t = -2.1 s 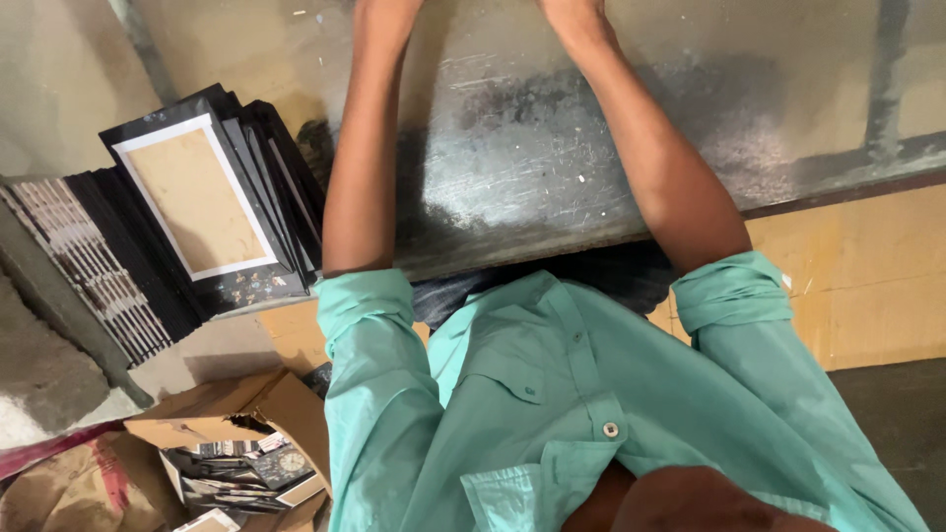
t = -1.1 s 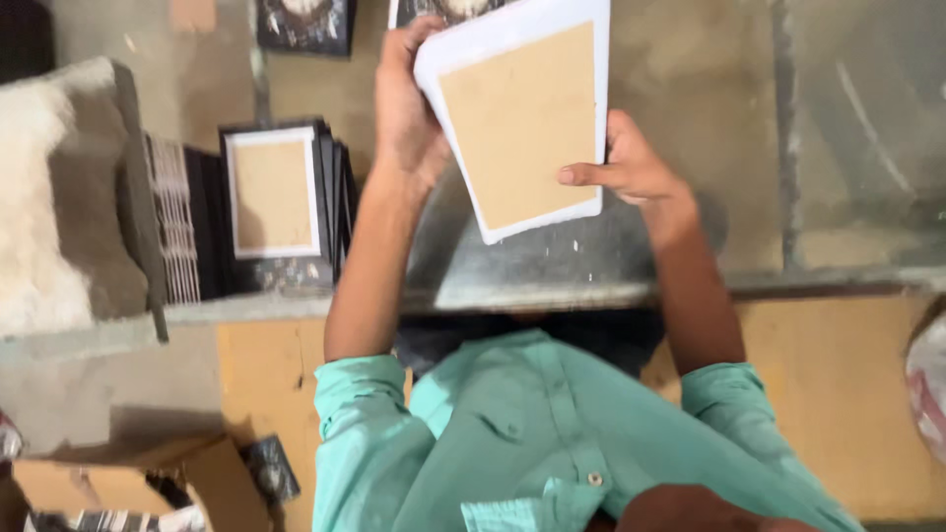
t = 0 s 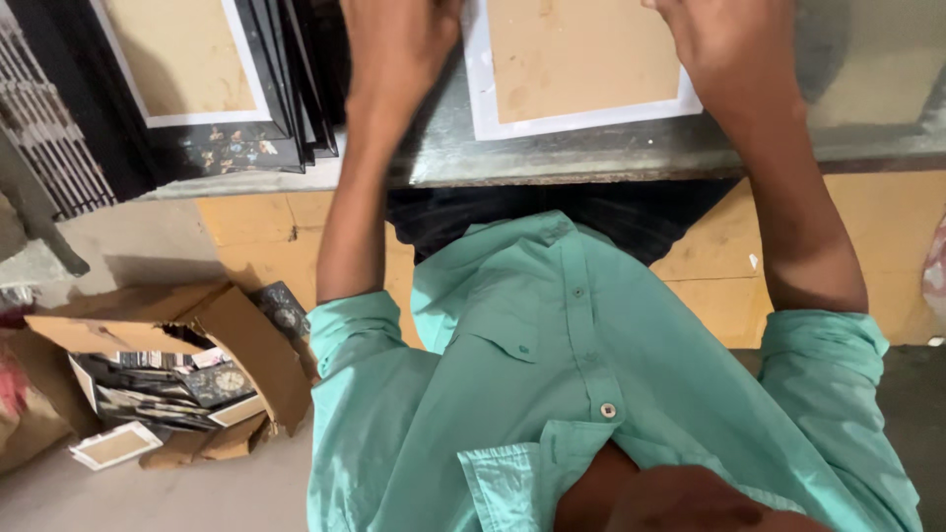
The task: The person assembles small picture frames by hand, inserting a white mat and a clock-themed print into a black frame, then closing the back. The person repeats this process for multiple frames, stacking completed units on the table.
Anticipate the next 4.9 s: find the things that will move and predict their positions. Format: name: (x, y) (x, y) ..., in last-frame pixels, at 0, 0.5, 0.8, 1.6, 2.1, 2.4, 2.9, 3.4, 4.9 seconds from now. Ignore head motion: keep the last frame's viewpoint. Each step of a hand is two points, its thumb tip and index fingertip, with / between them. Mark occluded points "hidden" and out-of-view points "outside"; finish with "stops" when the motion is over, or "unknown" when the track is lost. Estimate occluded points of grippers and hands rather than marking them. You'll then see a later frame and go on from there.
clock-print board with tan, white-bordered back: (584, 44) (588, 52) (595, 51) (603, 54) (608, 130) (644, 64) (600, 77) (621, 78) (601, 74)
right hand: (663, 8)/(673, 9) (651, 21)/outside (600, 58)/(612, 5) (584, 95)/outside (682, 136)/(685, 107) (696, 48)/(716, 37) (627, 109)/(676, 50) (598, 136)/(722, 28) (702, 0)/outside

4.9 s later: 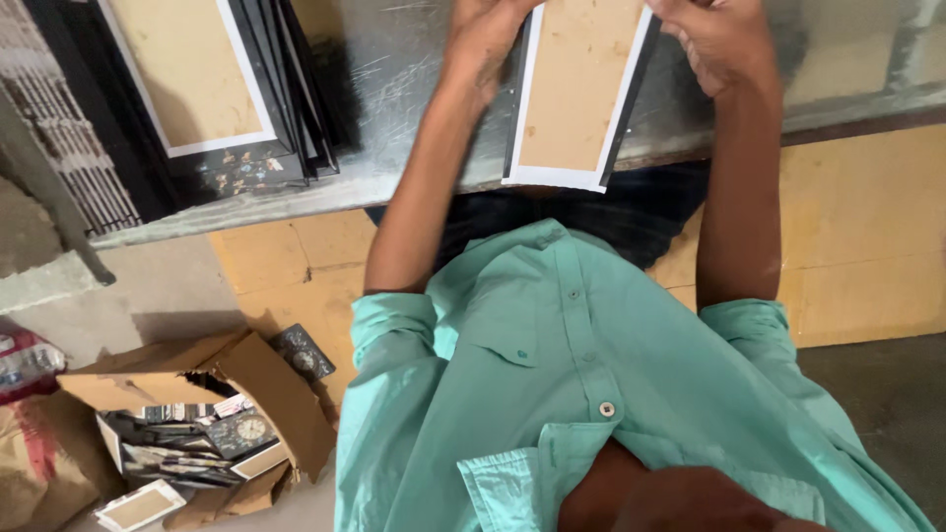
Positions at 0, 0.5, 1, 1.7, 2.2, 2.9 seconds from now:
clock-print board with tan, white-bordered back: (576, 74) (570, 100) (560, 112) (549, 106) (580, 75) (647, 85)
left hand: outside (553, 58)/(541, 47) (573, 81)/(559, 80) unknown

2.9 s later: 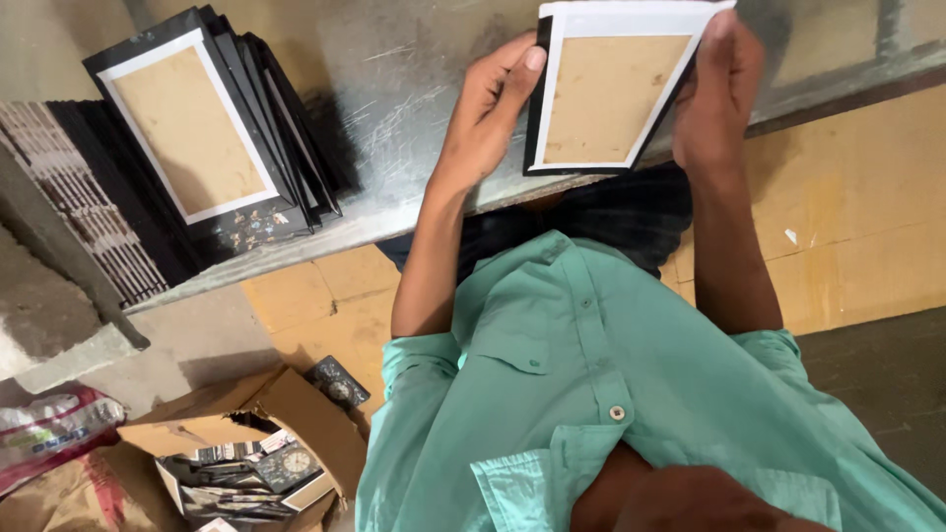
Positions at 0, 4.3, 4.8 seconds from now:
clock-print board with tan, white-bordered back: (609, 92) (206, 124) (206, 124)
clock-print board with tan, white-bordered back: hidden outside (569, 145)
left hand: (537, 52)/(569, 39) outside (531, 162)/(584, 71)
right hand: (714, 34)/(690, 42) (632, 79)/outside (620, 147)/(617, 104)

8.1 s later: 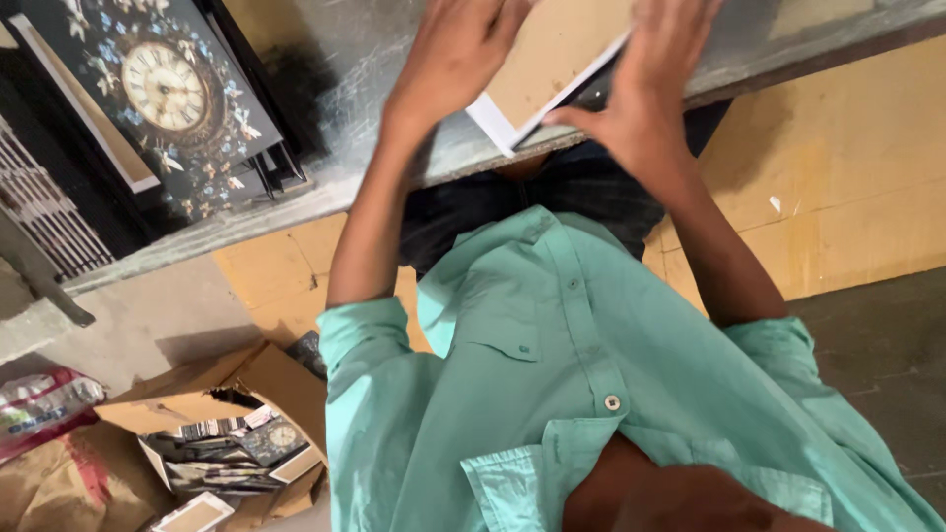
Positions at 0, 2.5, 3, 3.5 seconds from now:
clock-print board with tan, white-bordered back: (554, 59) (539, 99) (526, 103) (519, 31)
right hand: (555, 113)/outside (545, 72)/(579, 26) (543, 85)/outside (590, 93)/(735, 9)

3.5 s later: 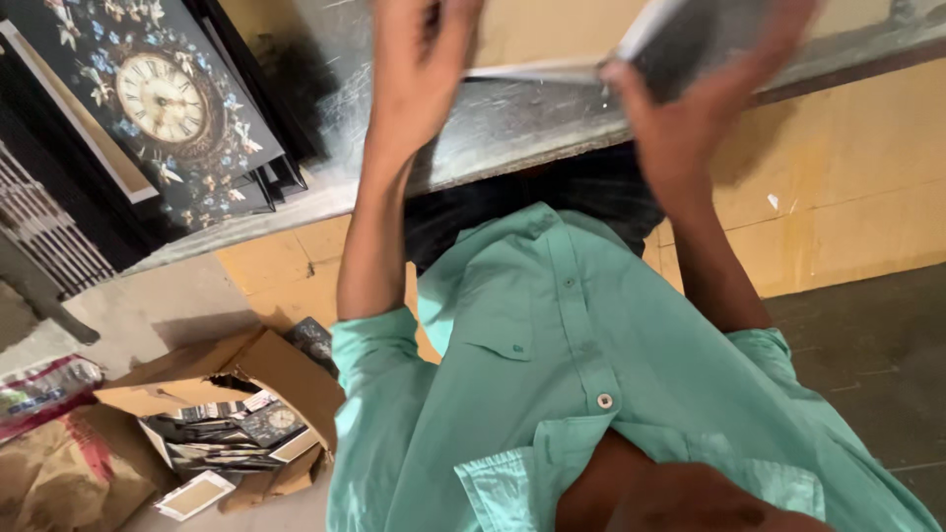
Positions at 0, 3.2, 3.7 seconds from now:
clock-print board with tan, white-bordered back: (547, 27) (529, 88) (206, 142)
left hand: outside outside (130, 172)/(63, 185)
right hand: (613, 91)/(771, 8) (517, 174)/(620, 4) (615, 102)/(740, 14)

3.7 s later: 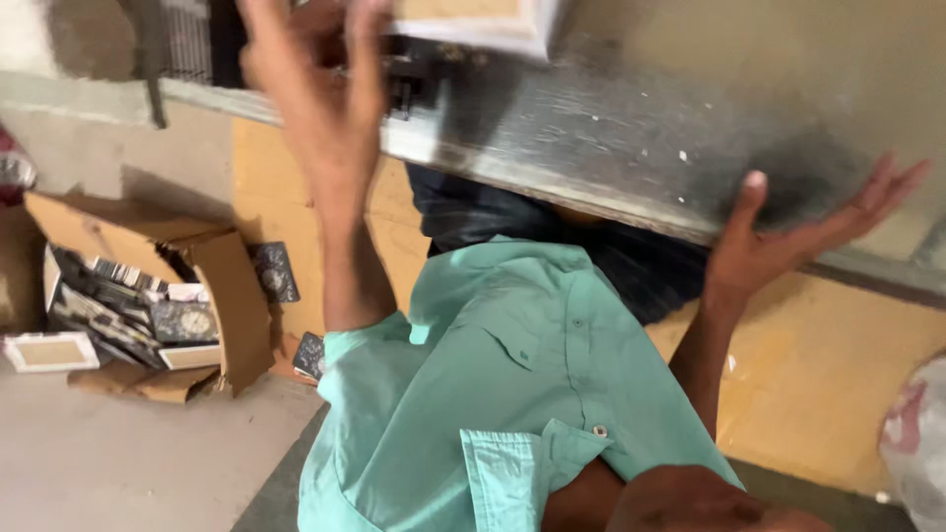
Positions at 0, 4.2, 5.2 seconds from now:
clock-print board with tan, white-bordered back: (466, 18) outside outside
clock-print board with tan, white-bordered back: hidden outside (806, 101)
left hand: outside outside (786, 148)/(783, 125)
right hand: (745, 200)/(882, 189) (776, 173)/(846, 135) (838, 161)/(834, 148)

